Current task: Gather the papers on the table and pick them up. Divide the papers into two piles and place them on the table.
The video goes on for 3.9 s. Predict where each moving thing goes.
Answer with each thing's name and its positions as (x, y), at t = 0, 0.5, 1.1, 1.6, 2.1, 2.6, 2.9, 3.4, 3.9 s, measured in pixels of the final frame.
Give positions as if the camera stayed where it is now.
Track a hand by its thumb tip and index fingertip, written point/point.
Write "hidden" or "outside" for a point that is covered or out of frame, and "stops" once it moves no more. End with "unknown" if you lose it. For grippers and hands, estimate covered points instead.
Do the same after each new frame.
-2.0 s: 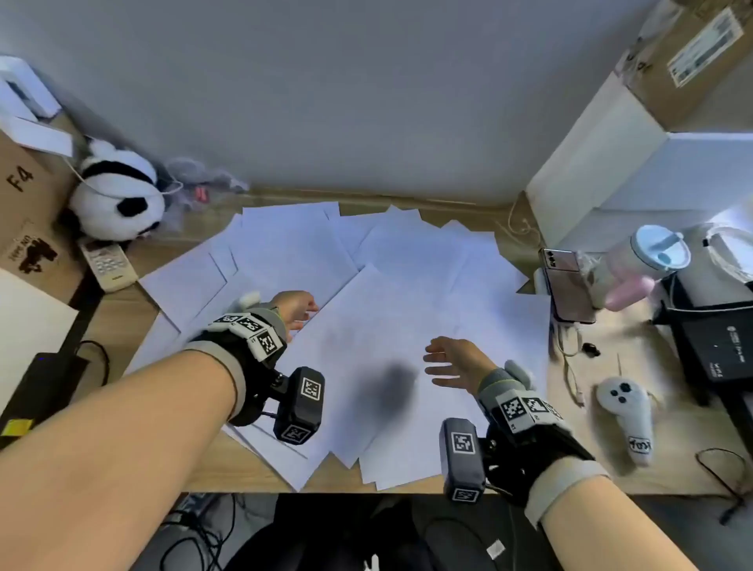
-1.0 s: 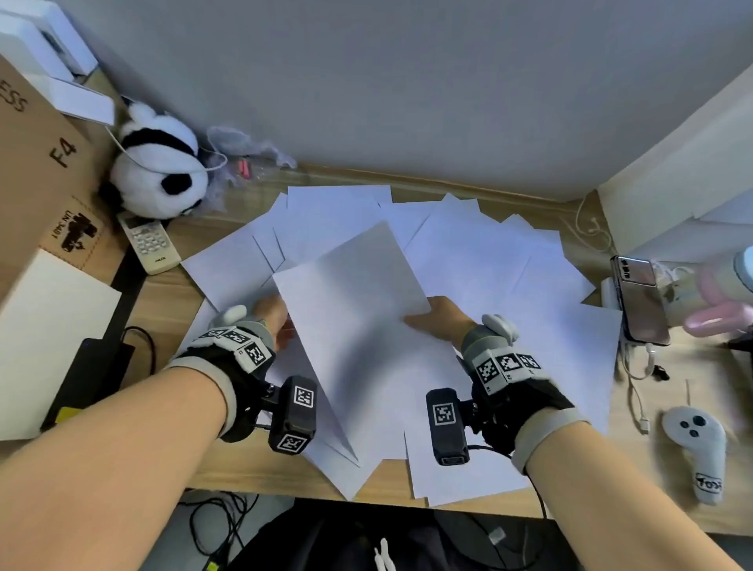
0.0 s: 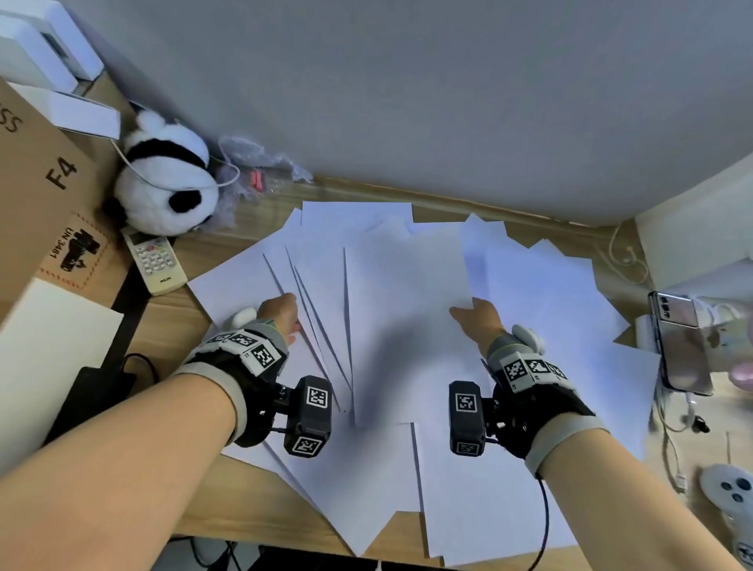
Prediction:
stack of white paper sheets: (394, 327) (381, 346) (409, 381) (417, 389) (400, 366) (444, 387) (458, 397) (463, 401) (531, 294)
left hand: (294, 300)/(298, 306) (320, 328)/(307, 327) (344, 347)/(329, 344) (373, 369)/(330, 343) (349, 341)/(313, 328) (392, 357)/(362, 347) (391, 377)/(390, 375) (404, 382)/(406, 386) (449, 315)/(446, 304)
right hand: (454, 310)/(451, 314) (462, 324)/(463, 336) (512, 378)/(497, 370) (496, 337)/(481, 355) (521, 373)/(505, 367) (576, 404)/(557, 399) (559, 416)/(554, 424) (514, 412)/(520, 405) (583, 345)/(580, 336)

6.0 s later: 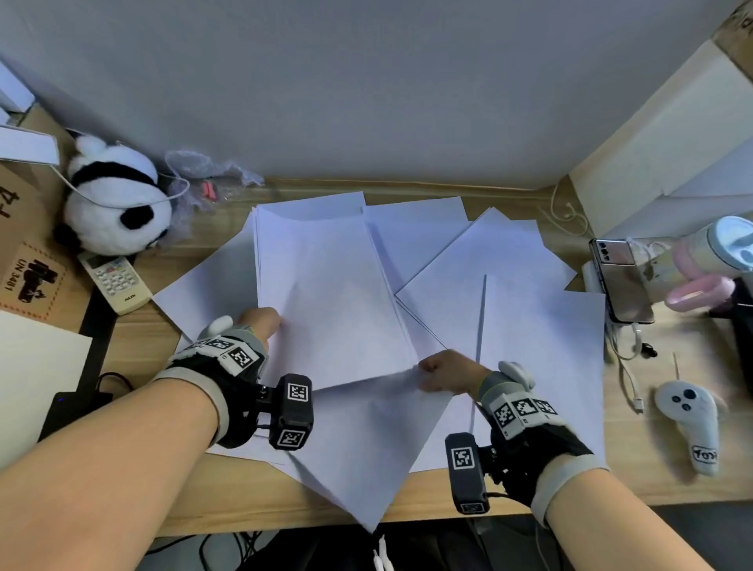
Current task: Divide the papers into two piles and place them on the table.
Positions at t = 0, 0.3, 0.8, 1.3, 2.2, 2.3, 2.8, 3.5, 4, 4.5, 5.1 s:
stack of white paper sheets: (329, 297) (377, 298) (431, 319) (444, 310) (444, 350) (444, 351) (451, 317) (482, 228) (459, 246) (452, 252) (355, 276)
left hand: (278, 321)/(268, 320) (318, 311)/(308, 310) (375, 295)/(369, 299) (404, 293)/(390, 290) (397, 316)/(387, 299) (398, 329)/(399, 325) (403, 327)/(407, 317) (405, 244)/(399, 226) (410, 260)/(398, 244) (403, 276)/(392, 257) (314, 297)/(300, 295)
right hand: (424, 384)/(430, 383) (502, 365)/(491, 348) (565, 376)/(589, 376) (547, 351)/(545, 354) (498, 359)/(502, 362) (496, 351)/(498, 354) (500, 327)/(500, 320) (509, 260)/(518, 247) (499, 252)/(503, 243) (491, 267)/(492, 258) (463, 332)/(463, 345)

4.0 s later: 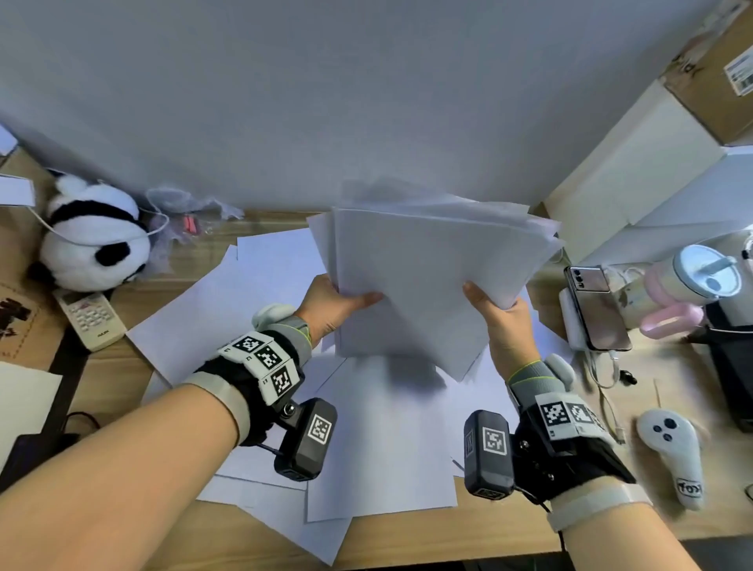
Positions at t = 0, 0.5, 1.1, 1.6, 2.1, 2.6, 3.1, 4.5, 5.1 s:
stack of white paper sheets: (426, 280) (420, 286) (330, 308) (348, 366) (337, 379) (351, 372) (362, 369) (333, 364) (348, 390)
left hand: (378, 294)/(368, 277) (373, 309)/(364, 291) (287, 331)/(275, 328) (312, 375)/(286, 372) (289, 327)/(324, 350) (299, 366)/(293, 361) (309, 365)/(306, 357) (307, 364)/(309, 363) (305, 368)/(304, 364)
right hand: (464, 286)/(468, 277) (457, 301)/(458, 291) (439, 363)/(438, 376) (537, 327)/(526, 329) (431, 358)/(430, 362) (508, 391)/(526, 404) (520, 391)/(529, 397) (503, 261)/(499, 255) (461, 312)/(452, 320)

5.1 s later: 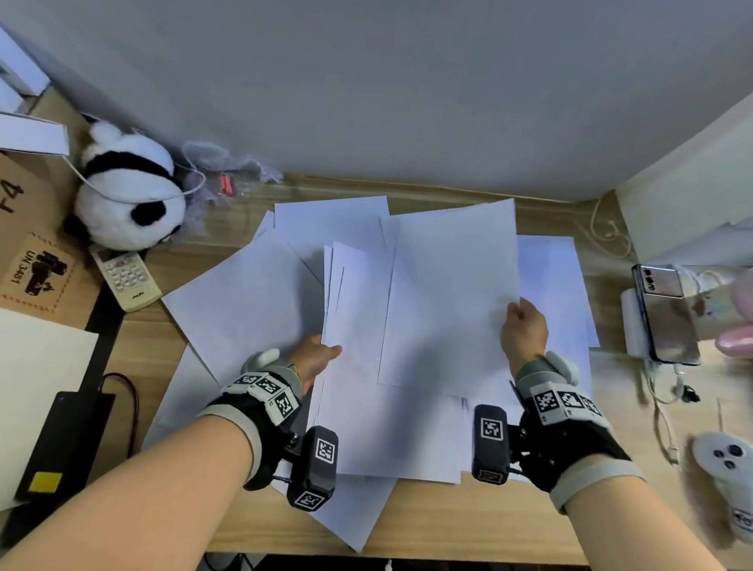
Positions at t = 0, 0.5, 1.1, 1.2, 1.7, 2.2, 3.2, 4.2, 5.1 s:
stack of white paper sheets: (382, 377) (378, 365) (397, 344) (410, 344) (424, 352) (417, 358) (429, 353) (439, 366) (494, 277)
left hand: (340, 350)/(337, 344) (337, 344)/(329, 337) (362, 325)/(352, 321) (377, 322)/(366, 321) (377, 347)/(368, 339) (373, 325)/(375, 338) (375, 350)/(371, 337) (375, 307)/(371, 332) (416, 304)/(416, 291)
right hand: (512, 307)/(500, 313) (510, 325)/(540, 323) (543, 416)/(551, 415) (553, 414)/(566, 419) (585, 385)/(584, 384) (561, 343)/(554, 335) (509, 327)/(504, 326) (497, 363)/(506, 375) (532, 312)/(531, 312)

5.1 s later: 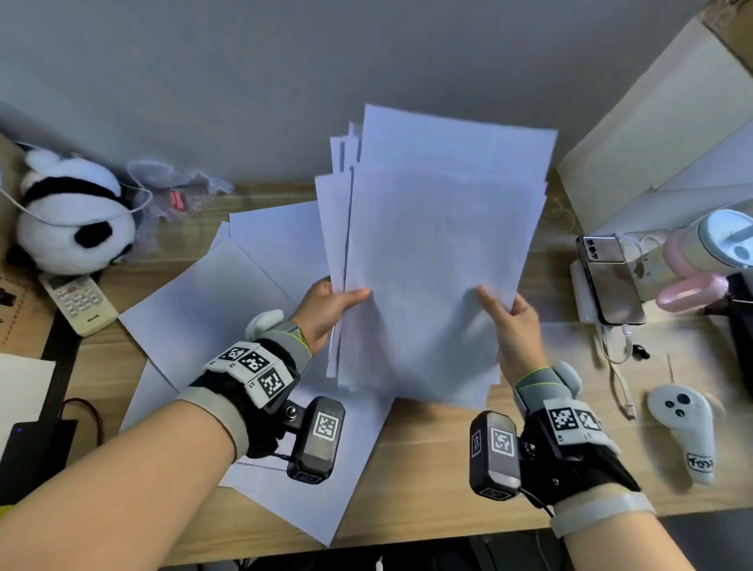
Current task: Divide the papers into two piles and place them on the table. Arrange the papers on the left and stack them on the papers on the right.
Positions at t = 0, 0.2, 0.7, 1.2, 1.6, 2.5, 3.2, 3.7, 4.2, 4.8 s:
stack of white paper sheets: (433, 259) (457, 205) (452, 256) (460, 273) (463, 303) (492, 337) stops
stack of white paper sheets: hidden hidden hidden hidden (252, 305) (239, 334) (288, 300) (263, 306) (241, 309) (300, 336)
left hand: (367, 295)/(368, 283) (391, 260)/(383, 250) (401, 264)/(389, 239) (393, 267)/(392, 260) (335, 287)/(340, 274) (218, 345)/(197, 339) (251, 322)/(246, 316) (224, 341)/(224, 341) (216, 354)/(219, 353) (262, 350)/(255, 346)
right hand: (477, 289)/(476, 290) (499, 267)/(499, 269) (497, 274)/(514, 252) (467, 296)/(474, 278) (506, 309)/(501, 304) (320, 341)/(322, 337) (369, 316)/(378, 313) (371, 311)/(364, 325) (354, 343)/(354, 359) (380, 360)/(376, 373)

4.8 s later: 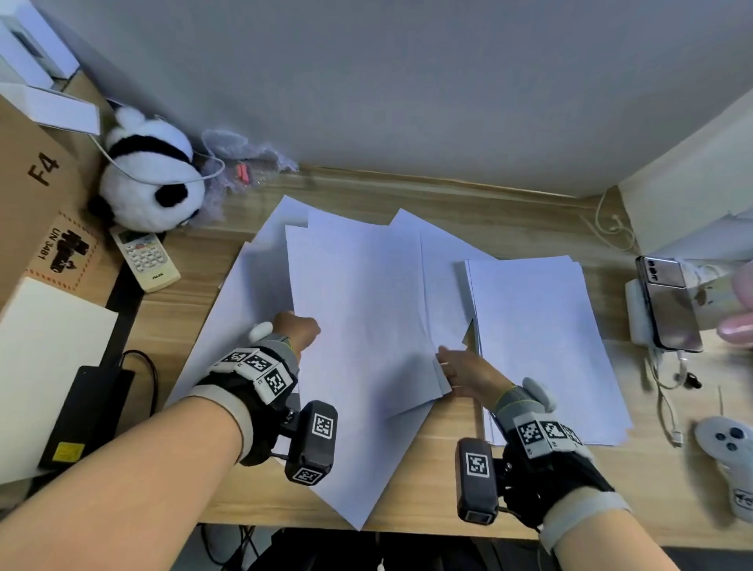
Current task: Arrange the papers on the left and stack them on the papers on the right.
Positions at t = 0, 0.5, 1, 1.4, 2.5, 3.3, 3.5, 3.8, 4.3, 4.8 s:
stack of white paper sheets: (365, 318) (407, 318) (359, 347) (365, 342) (394, 389) (485, 377) (480, 391) (481, 399) (481, 368) (459, 370)
white paper sheet: (286, 221) (286, 221) (286, 221) (286, 221) (286, 221) (286, 221) (286, 221) (398, 223) (366, 211) (466, 320)
left hand: (315, 328)/(311, 323) (269, 305)/(261, 296) (251, 327)/(234, 324) (317, 333)/(309, 327) (344, 327)/(330, 340) (329, 316)/(333, 326) (358, 295)/(355, 321) (368, 294)/(365, 320) (330, 278)/(321, 271) (371, 339)/(370, 336)
right hand: (432, 353)/(427, 365) (455, 351)/(449, 332) (403, 365)/(405, 366) (415, 356)/(415, 351) (448, 356)/(443, 343) (548, 339)/(532, 325) (534, 353)/(520, 341) (531, 363)/(518, 345) (536, 357)/(523, 347) (510, 336)/(499, 336)

